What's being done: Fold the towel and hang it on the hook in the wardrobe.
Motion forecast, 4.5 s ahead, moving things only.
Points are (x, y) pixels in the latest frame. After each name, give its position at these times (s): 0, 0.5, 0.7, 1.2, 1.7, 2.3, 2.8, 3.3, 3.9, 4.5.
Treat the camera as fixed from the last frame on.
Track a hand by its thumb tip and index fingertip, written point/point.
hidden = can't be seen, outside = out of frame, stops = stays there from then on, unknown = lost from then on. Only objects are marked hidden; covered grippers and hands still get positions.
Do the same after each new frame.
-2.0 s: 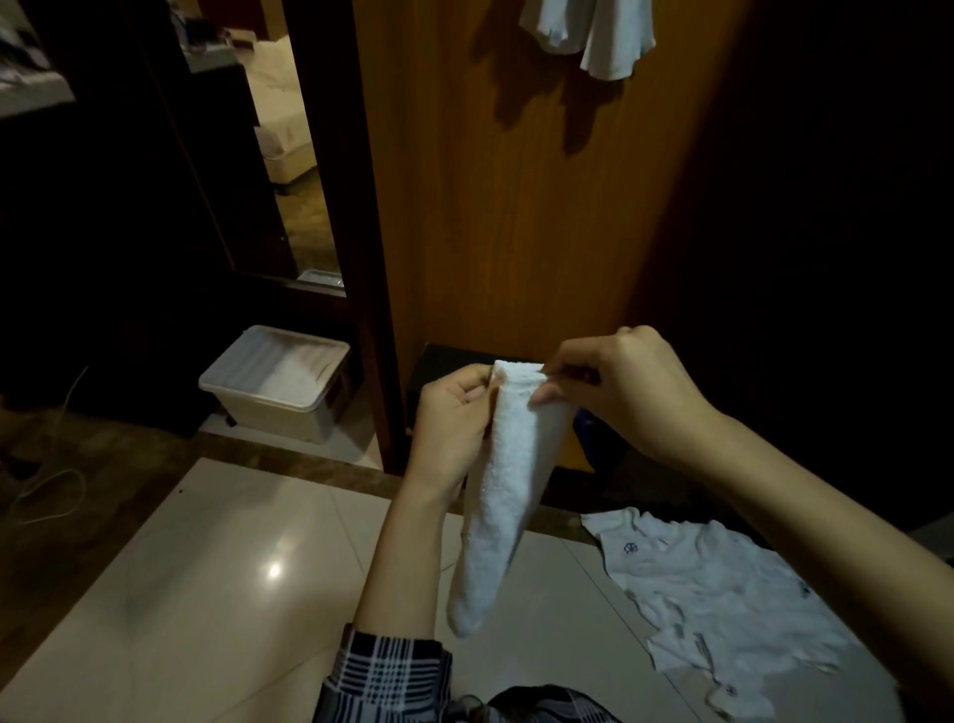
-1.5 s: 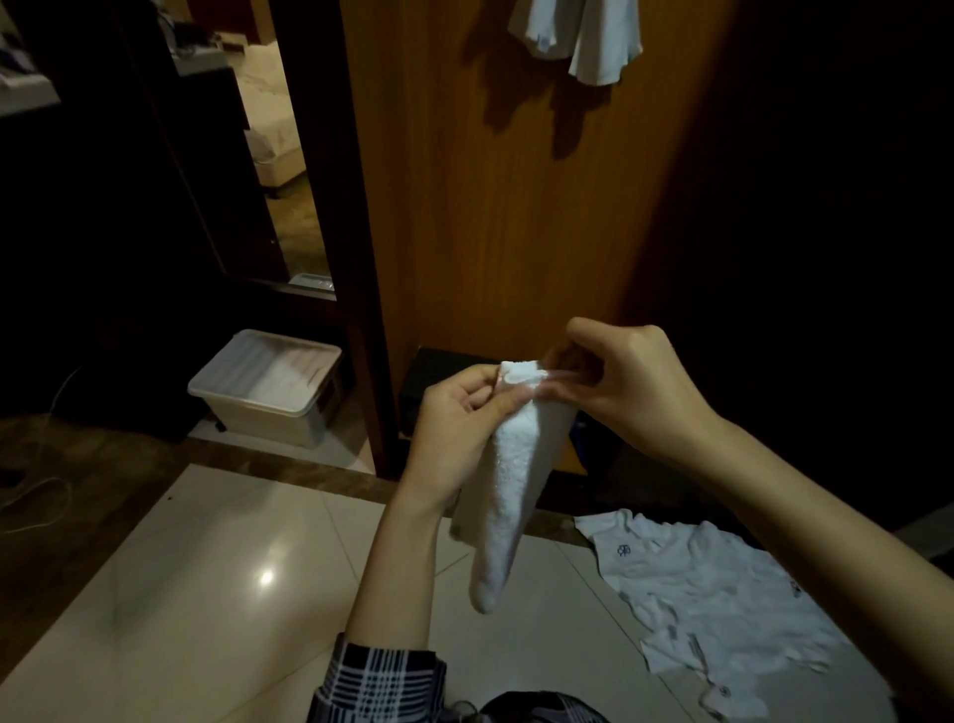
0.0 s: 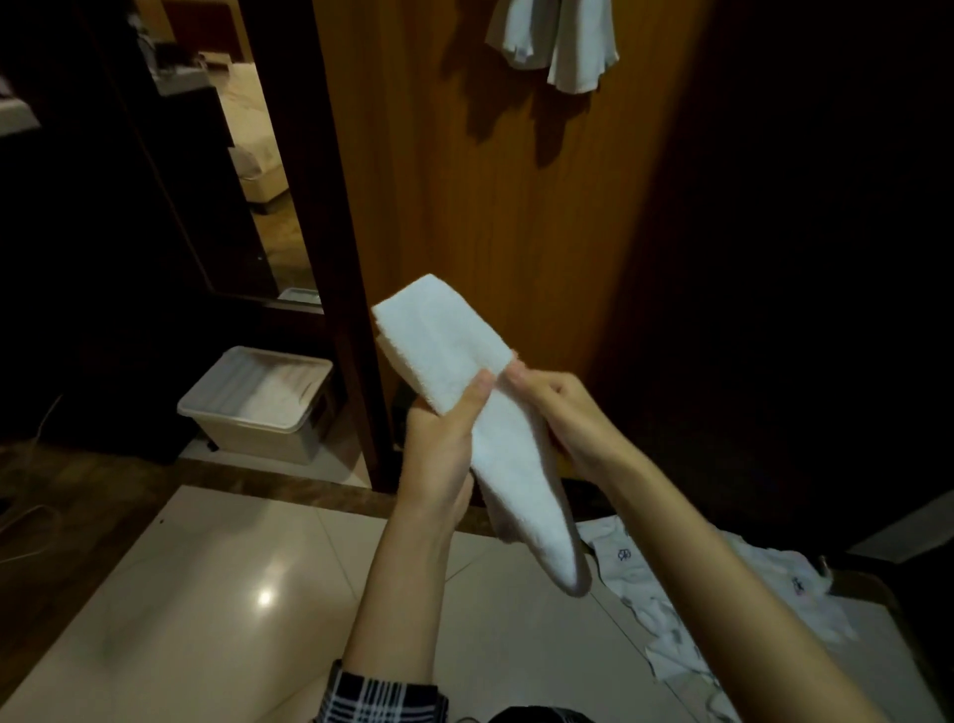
small white towel: (492, 417) (411, 450) (396, 459) (407, 419) (435, 387) (430, 321) (458, 227) (548, 32) outside outside
left hand: (493, 371)/(491, 352) (373, 403)/(353, 403) (344, 420)/(325, 425) (347, 397)/(326, 403) (373, 370)/(343, 381) (348, 324)/(322, 318) (375, 243)/(336, 206) (441, 56)/(443, 46) outside outside
right hand: (496, 368)/(477, 402) (476, 509)/(481, 525) (499, 526)/(488, 509) (536, 408)/(532, 413) (566, 385)/(568, 383) (554, 311)/(563, 309) (594, 225)/(596, 220) (661, 46)/(669, 25) outside outside

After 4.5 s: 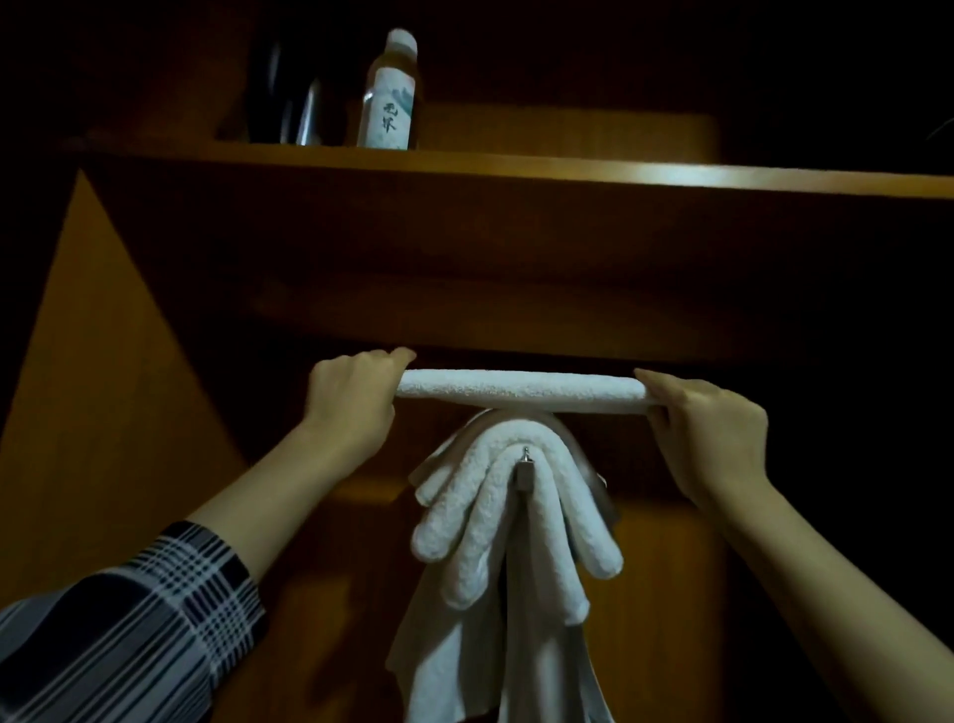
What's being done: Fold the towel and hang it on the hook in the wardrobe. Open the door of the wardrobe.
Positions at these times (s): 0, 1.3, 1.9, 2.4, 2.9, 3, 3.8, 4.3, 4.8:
small white towel: (522, 389) (519, 426) (586, 489) hidden hidden hidden hidden hidden hidden
left hand: (385, 373)/(414, 327) (506, 576)/(490, 508) outside outside outside outside outside outside outside
right hand: (659, 402)/(647, 372) (528, 571)/(561, 476) outside outside outside outside outside outside outside

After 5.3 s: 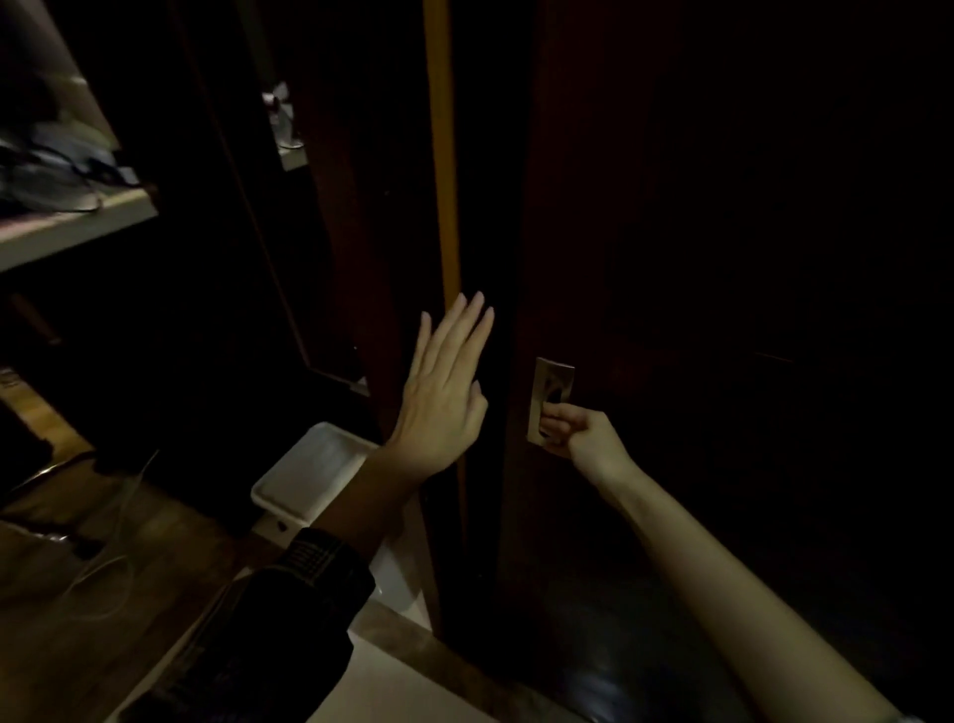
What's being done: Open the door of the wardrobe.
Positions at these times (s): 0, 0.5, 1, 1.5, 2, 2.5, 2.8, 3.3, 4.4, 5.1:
dark red sliding wardrobe door: (730, 335) (646, 316) (679, 330) (791, 359) stops
dark red sliding wardrobe door: hidden hidden hidden hidden hidden hidden hidden outside outside (931, 431)
left hand: (471, 380)/(480, 304) (382, 373)/(364, 291) (412, 372)/(378, 287) (617, 400)/(637, 333) outside outside outside outside (676, 437)/(662, 410) (619, 403)/(556, 345)
right hand: (560, 441)/(537, 410) (471, 408)/(449, 389) (449, 417)/(453, 381) (677, 442)/(648, 416) outside outside outside outside (702, 571)/(776, 477) (694, 496)/(662, 408)

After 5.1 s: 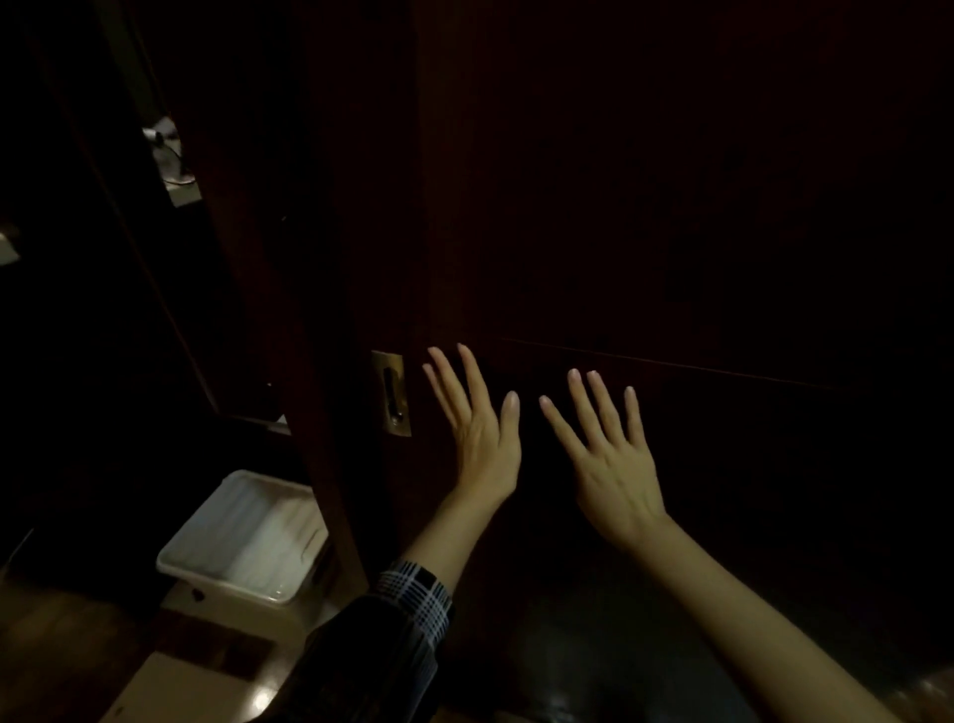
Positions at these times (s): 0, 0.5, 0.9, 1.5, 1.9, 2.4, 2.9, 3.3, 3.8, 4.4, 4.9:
dark red sliding wardrobe door: (701, 358) (661, 352) (683, 357) (773, 359) (789, 376) (769, 384) (741, 386) (691, 379) (682, 372) (717, 571) (717, 571)
left hand: (516, 388)/(458, 343) (504, 372)/(455, 337) (520, 361)/(450, 344) (877, 520)/outside outside (941, 529)/outside (933, 520)/outside (869, 504)/outside (846, 529)/(926, 476) outside outside
right hand: (592, 464)/(554, 390) (574, 457)/(546, 384) (589, 449)/(558, 389) outside outside outside outside outside outside outside outside

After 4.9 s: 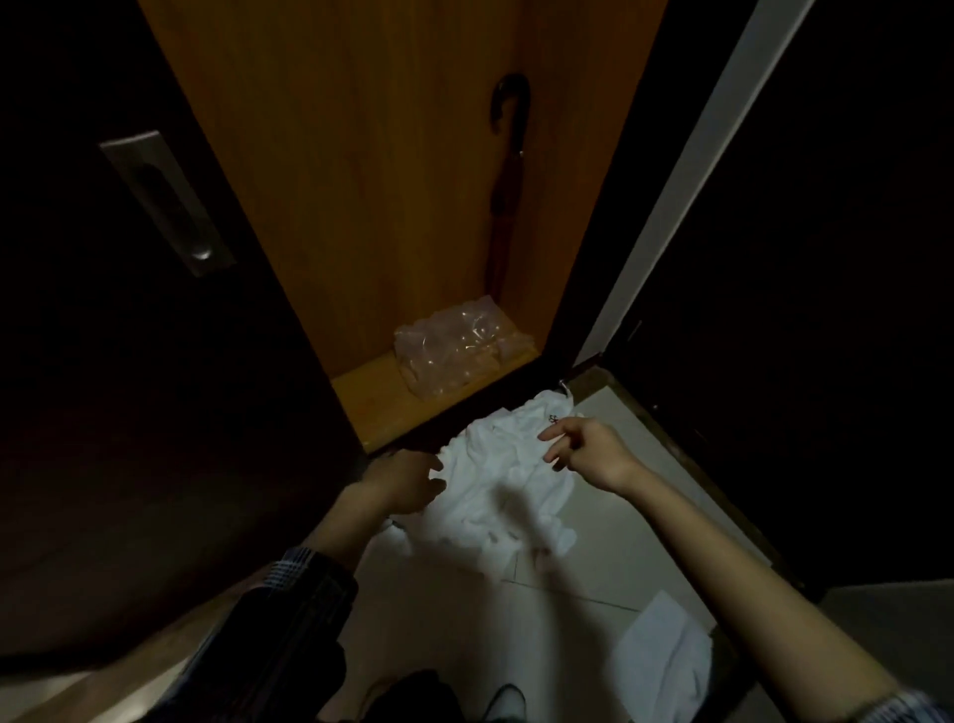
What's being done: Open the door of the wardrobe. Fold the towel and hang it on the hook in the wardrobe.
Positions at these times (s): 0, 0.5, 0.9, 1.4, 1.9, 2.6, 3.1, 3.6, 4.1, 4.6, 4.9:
small white towel: hidden hidden hidden (495, 435) (490, 449) (488, 429) (546, 307) (575, 286) (584, 343) (523, 358) (506, 368)
left hand: (446, 477)/(441, 461) (456, 454)/(449, 452) (467, 453)/(460, 453) (474, 480)/(470, 481) (477, 495)/(479, 489) (496, 427)/(454, 409) (533, 266)/(530, 304) (552, 219)/(511, 219) (547, 238)/(542, 207) (499, 254)/(509, 209) (412, 302)/(411, 256)
right hand: (574, 455)/(545, 444) (542, 414)/(525, 413) (527, 430)/(516, 431) (517, 457)/(509, 453) (492, 465)/(495, 450) (491, 424)/(482, 419) (528, 257)/(541, 258) (563, 213)/(582, 198) (566, 299)/(517, 258) (537, 327)/(500, 320) (505, 305)/(517, 293)

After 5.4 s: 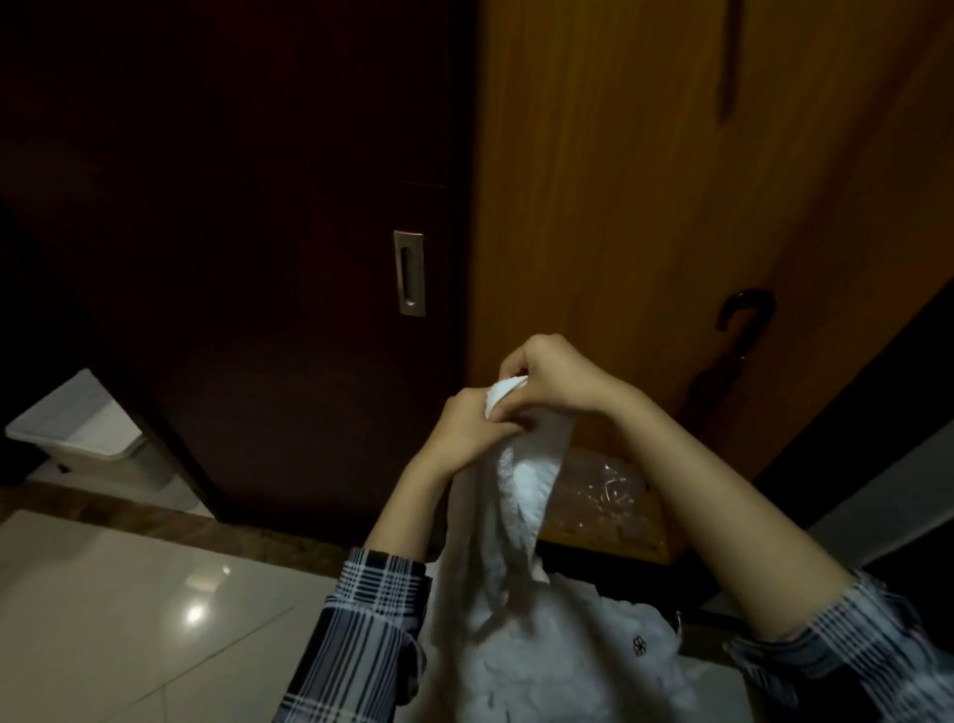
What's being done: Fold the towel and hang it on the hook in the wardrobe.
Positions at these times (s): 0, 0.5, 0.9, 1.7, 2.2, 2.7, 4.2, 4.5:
small white towel: (507, 492) (490, 542) (473, 570) (482, 566) (498, 581) (453, 537) (437, 550) (426, 554)
left hand: (523, 425)/(524, 397) (501, 422)/(500, 428) (350, 433)/(358, 431) (440, 482)/(455, 468) (465, 464)/(486, 462) (438, 459)/(461, 461) (406, 459)/(418, 457) (408, 454)/(421, 449)
right hand: (487, 418)/(506, 405) (512, 512)/(501, 496) (538, 510)/(555, 519) (516, 470)/(495, 463) (508, 455)/(495, 471) (523, 502)/(535, 472) (517, 551)/(485, 543) (475, 552)/(482, 554)

